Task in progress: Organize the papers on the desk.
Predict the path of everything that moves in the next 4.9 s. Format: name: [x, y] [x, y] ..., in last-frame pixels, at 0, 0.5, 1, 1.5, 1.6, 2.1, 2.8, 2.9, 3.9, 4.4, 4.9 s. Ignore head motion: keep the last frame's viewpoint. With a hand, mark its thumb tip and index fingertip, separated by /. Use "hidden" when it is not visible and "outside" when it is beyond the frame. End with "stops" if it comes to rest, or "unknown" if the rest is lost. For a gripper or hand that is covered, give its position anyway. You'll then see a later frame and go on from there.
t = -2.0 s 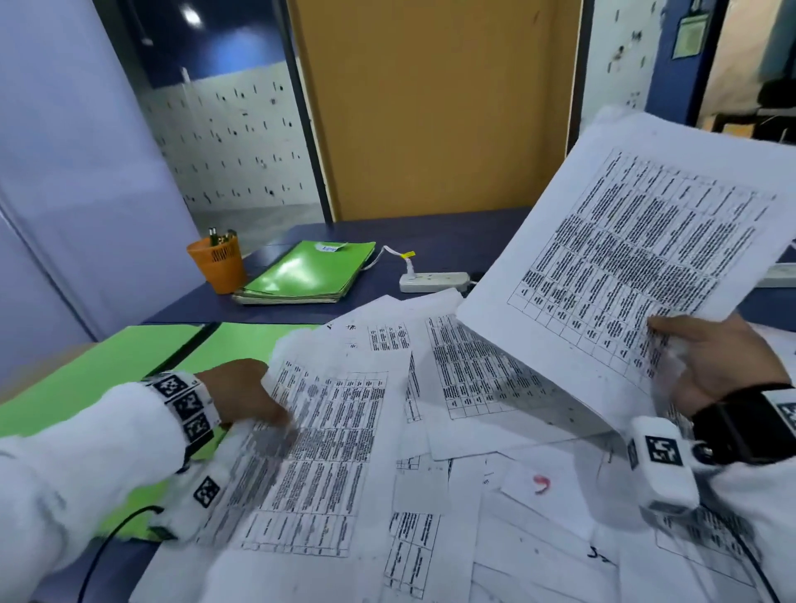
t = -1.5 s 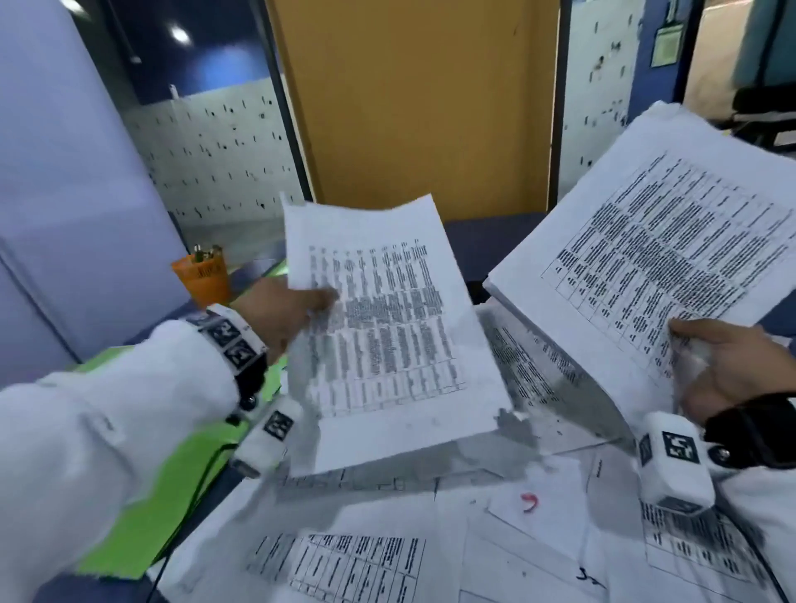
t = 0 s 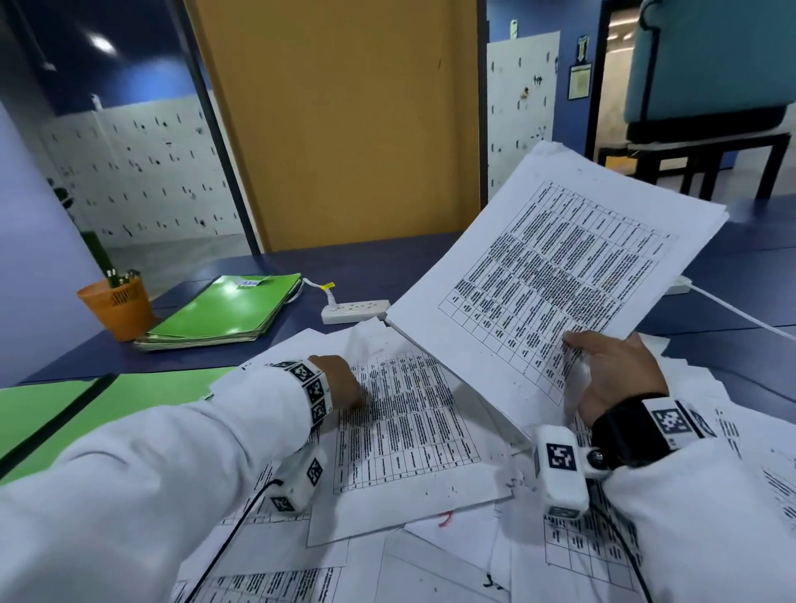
stack of printed papers: [557, 283] [519, 282] [443, 339] [402, 286] [387, 273] [387, 306] [345, 318] [352, 329] [329, 327] [302, 328] [363, 297]
printed table sheet: [400, 425] [353, 363] hidden hidden hidden hidden hidden hidden hidden hidden hidden
sheet with red ADMIN heading: hidden hidden hidden hidden hidden [656, 476] [629, 493] [635, 493] [556, 218] [379, 339] hidden
left hand: [363, 390]/[342, 385] [339, 318]/[343, 311] [389, 319]/[384, 294] [331, 308]/[326, 276] [320, 298]/[310, 272] [327, 381]/[325, 345] [318, 377]/[323, 359] [322, 383]/[320, 365] [295, 375]/[285, 371] [321, 376]/[338, 357] [310, 367]/[280, 333]
right hand: [559, 334]/[580, 325] [545, 338]/[546, 313] [500, 355]/[499, 336] [486, 317]/[518, 260] [475, 312]/[491, 275] [458, 356]/[462, 326] [651, 418]/[671, 378] [667, 446]/[696, 400] [708, 185]/[701, 173] [463, 295]/[489, 284] [414, 303]/[438, 253]

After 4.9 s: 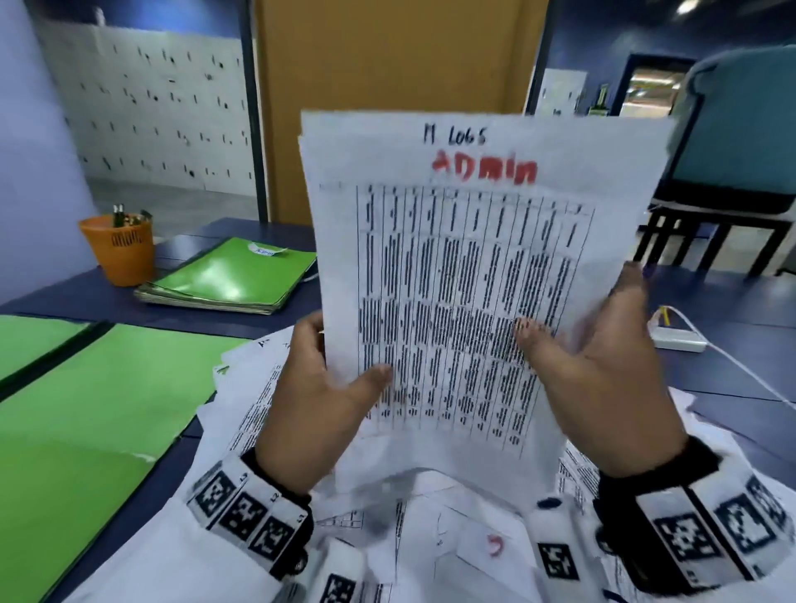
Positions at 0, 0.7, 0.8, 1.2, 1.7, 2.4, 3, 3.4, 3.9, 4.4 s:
stack of printed papers: [463, 305] [466, 320] [465, 323] [459, 322] [656, 273] [666, 291] [636, 301] [577, 306] [560, 310] [527, 316]
printed table sheet: hidden hidden hidden hidden [377, 411] [352, 406] [304, 355] [293, 442] [292, 443] [331, 380]
left hand: [381, 365]/[353, 322] [370, 382]/[380, 356] [386, 386]/[380, 360] [378, 386]/[383, 365] [343, 350]/[311, 361] [314, 407]/[281, 383] [268, 346]/[233, 345] [273, 438]/[234, 429] [266, 436]/[240, 422] [320, 359]/[302, 329]
right hand: [525, 323]/[566, 277] [526, 370]/[544, 334] [524, 384]/[533, 342] [512, 386]/[515, 369] [661, 354]/[677, 346] [662, 368]/[681, 356] [649, 372]/[659, 353] [599, 378]/[607, 350] [586, 380]/[601, 360] [565, 391]/[573, 364]

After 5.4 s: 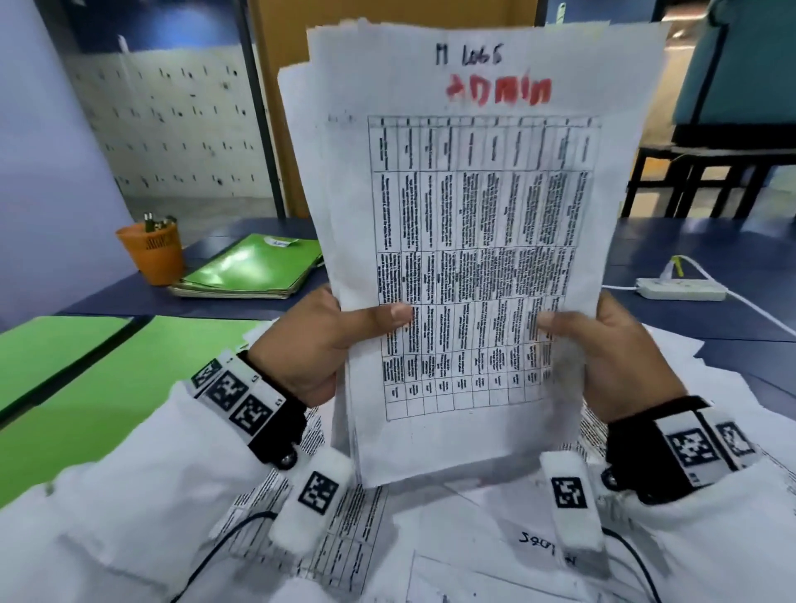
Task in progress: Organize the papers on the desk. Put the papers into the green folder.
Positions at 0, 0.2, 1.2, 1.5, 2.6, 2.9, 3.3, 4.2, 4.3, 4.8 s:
stack of printed papers: [473, 261] [483, 250] [457, 290] [457, 293] [441, 291] [438, 288] [439, 294] [442, 272] [439, 276] [450, 281]
left hand: [402, 318]/[419, 286] [412, 315]/[423, 281] [364, 307]/[358, 270] [368, 340]/[359, 304] [343, 301]/[348, 272] [347, 297]/[358, 260] [359, 314]/[363, 280] [369, 318]/[370, 281] [369, 321]/[368, 283] [373, 357]/[377, 325]
right hand: [534, 316]/[536, 296] [545, 301]/[563, 276] [519, 311]/[552, 299] [529, 336]/[536, 299] [554, 214]/[653, 95] [558, 117]/[539, 68] [550, 136]/[593, 61] [537, 313]/[517, 269] [529, 317]/[514, 271] [501, 332]/[508, 304]

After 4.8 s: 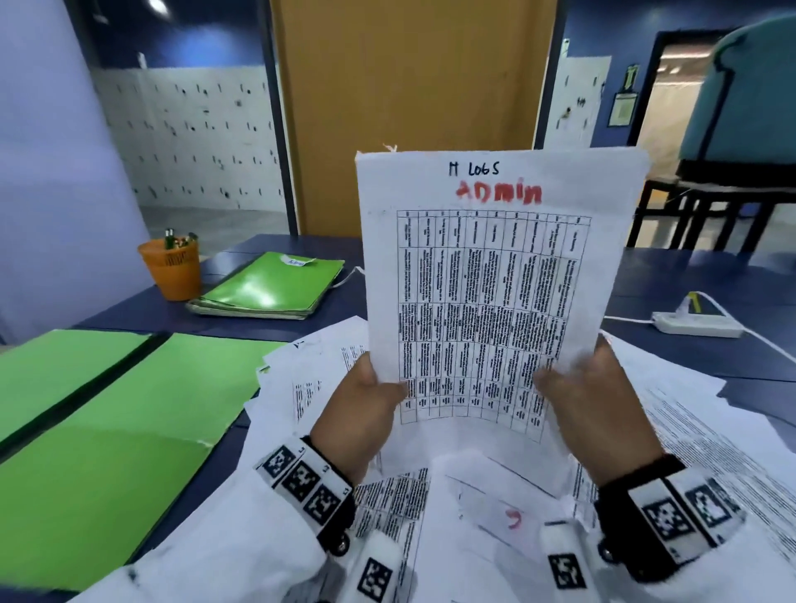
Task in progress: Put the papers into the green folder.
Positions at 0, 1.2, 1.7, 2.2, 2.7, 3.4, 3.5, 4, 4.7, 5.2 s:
stack of printed papers: [485, 317] [637, 301] [618, 306] [591, 308] [593, 310] [594, 312] [594, 312] [592, 309] [552, 325] [523, 346]
printed table sheet: hidden [348, 360] [323, 537] [322, 541] [323, 536] [337, 519] [332, 514] [324, 395] [377, 333] hidden
left hand: [407, 390]/[408, 356] [301, 351]/[293, 345] [299, 499]/[272, 489] [301, 505]/[273, 440] [311, 498]/[277, 414] [315, 485]/[291, 470] [315, 473]/[291, 456] [302, 343]/[293, 344] [381, 313]/[379, 298] [446, 349]/[440, 311]
right hand: [537, 370]/[544, 343] [653, 362]/[666, 344] [643, 367]/[647, 348] [616, 379]/[621, 346] [617, 375]/[622, 347] [617, 374]/[622, 343] [616, 374]/[622, 343] [613, 369]/[624, 340] [578, 373]/[589, 374] [569, 378]/[576, 368]

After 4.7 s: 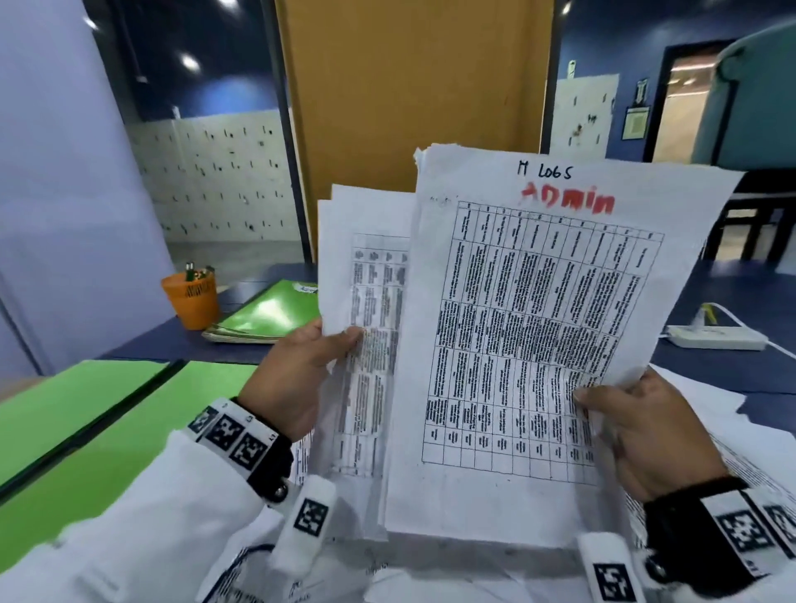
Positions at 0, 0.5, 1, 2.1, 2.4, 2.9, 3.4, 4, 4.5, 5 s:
stack of printed papers: [541, 342] [509, 364] [499, 309] [471, 342] [412, 319] [406, 366] [355, 326] [274, 308] [306, 306] [318, 308]
printed text sheet: hidden [738, 486] [738, 486] [738, 486] [738, 486] [706, 524] [758, 361] [514, 365] [474, 394] [474, 387]
left hand: [367, 335]/[369, 320] [430, 369]/[427, 332] [412, 328]/[405, 300] [407, 399]/[411, 388] [382, 381]/[374, 379] [365, 412]/[370, 402] [343, 380]/[337, 357] [284, 363]/[286, 362] [294, 369]/[290, 350] [300, 368]/[295, 346]
right hand: [570, 390]/[579, 390] [561, 396]/[566, 385] [555, 361]/[573, 330] [530, 385]/[528, 370] [569, 344]/[578, 347] [699, 474]/[765, 457] outside [525, 300]/[524, 292] [493, 367]/[478, 364] [488, 361]/[481, 347]

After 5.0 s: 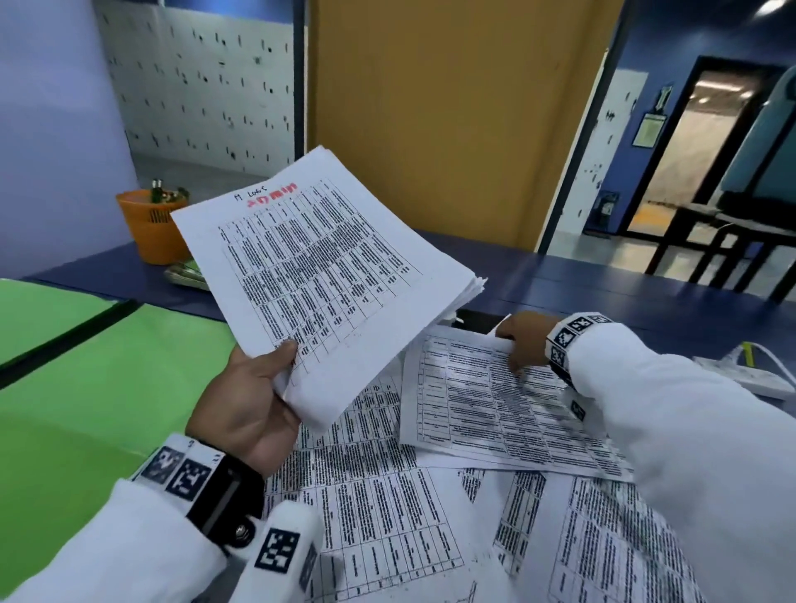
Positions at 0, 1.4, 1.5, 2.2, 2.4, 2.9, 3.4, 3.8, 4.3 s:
stack of printed papers: [326, 274] [470, 308] [456, 276] [480, 336] [493, 332] [464, 287] [424, 293] [371, 272] [324, 253]
left hand: [294, 348]/[289, 316] [371, 376]/[351, 293] [361, 363]/[336, 282] [377, 379]/[374, 323] [391, 388]/[391, 334] [372, 364]/[381, 326] [344, 373]/[358, 356] [320, 355]/[326, 331] [293, 344]/[292, 313]
right hand: [510, 368]/[501, 349] [559, 342]/[566, 312] [552, 318]/[565, 297] [574, 363]/[577, 361] [575, 366]/[579, 355] [561, 358]/[572, 339] [530, 355]/[544, 335] [588, 477]/[535, 464] [585, 515]/[547, 495]

